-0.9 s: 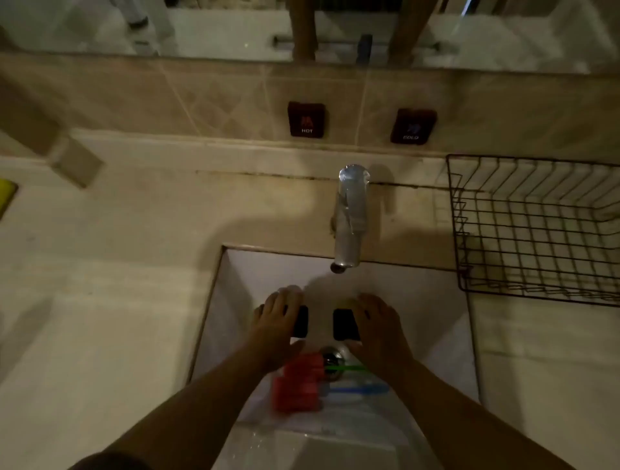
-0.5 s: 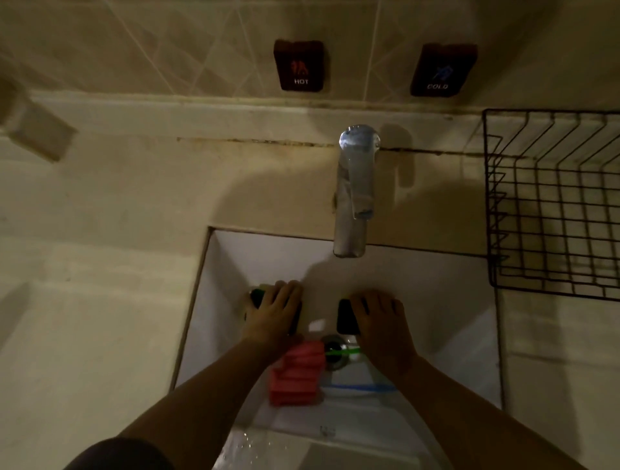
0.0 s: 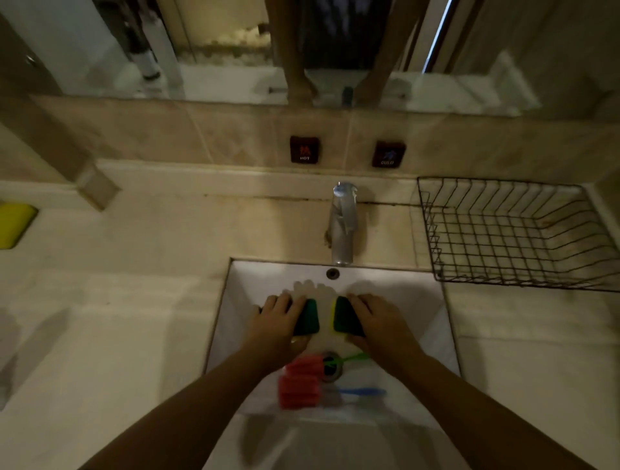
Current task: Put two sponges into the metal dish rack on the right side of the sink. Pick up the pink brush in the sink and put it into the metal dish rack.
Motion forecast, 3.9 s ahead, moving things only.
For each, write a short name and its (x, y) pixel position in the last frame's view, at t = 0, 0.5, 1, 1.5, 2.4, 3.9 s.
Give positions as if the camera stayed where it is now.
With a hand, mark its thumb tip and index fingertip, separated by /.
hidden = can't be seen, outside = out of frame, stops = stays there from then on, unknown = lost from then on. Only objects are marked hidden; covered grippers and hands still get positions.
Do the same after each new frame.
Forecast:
green and yellow sponge: (294, 319) (304, 291) (400, 281) (480, 229) (459, 215) (452, 216)
green and yellow sponge: (356, 317) (380, 302) (469, 290) (529, 232) (497, 217) (500, 220)
left hand: (310, 336)/(303, 297) (315, 324)/(317, 261) (412, 315)/(411, 260) (482, 249)/(482, 210) (456, 222)/(462, 201) (346, 297)/(346, 266)
right hand: (347, 344)/(351, 297) (364, 318)/(369, 262) (452, 307)/(462, 254) (519, 248)/(512, 214) (493, 228)/(488, 205) (372, 293)/(376, 263)

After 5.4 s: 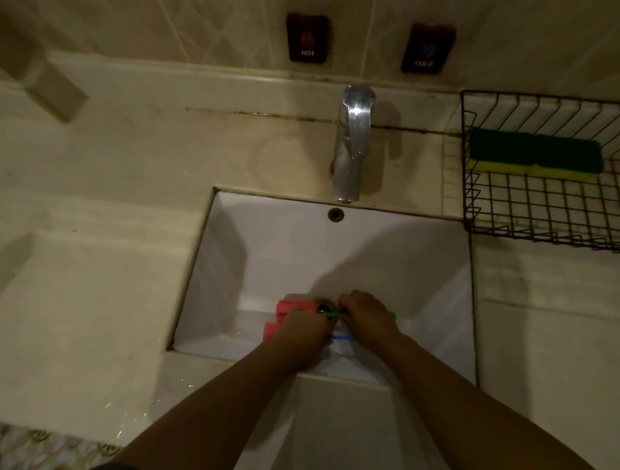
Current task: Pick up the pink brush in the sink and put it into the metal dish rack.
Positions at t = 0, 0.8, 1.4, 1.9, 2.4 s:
pink sponge brush with green handle: (314, 311) (347, 241) (569, 146) (584, 160) (531, 180)
pink sponge brush with blue handle: (306, 335) (325, 307) (544, 225) (596, 187) (538, 203)
left hand: (326, 341)/(323, 334) (388, 292)/(372, 289) (574, 222)/(549, 221) (602, 196)/(589, 195) (548, 213)/(538, 211)
right hand: (343, 313)/(345, 311) (397, 241)/(399, 253) (560, 177)/(567, 189) (580, 182)/(572, 179) (531, 197)/(525, 185)

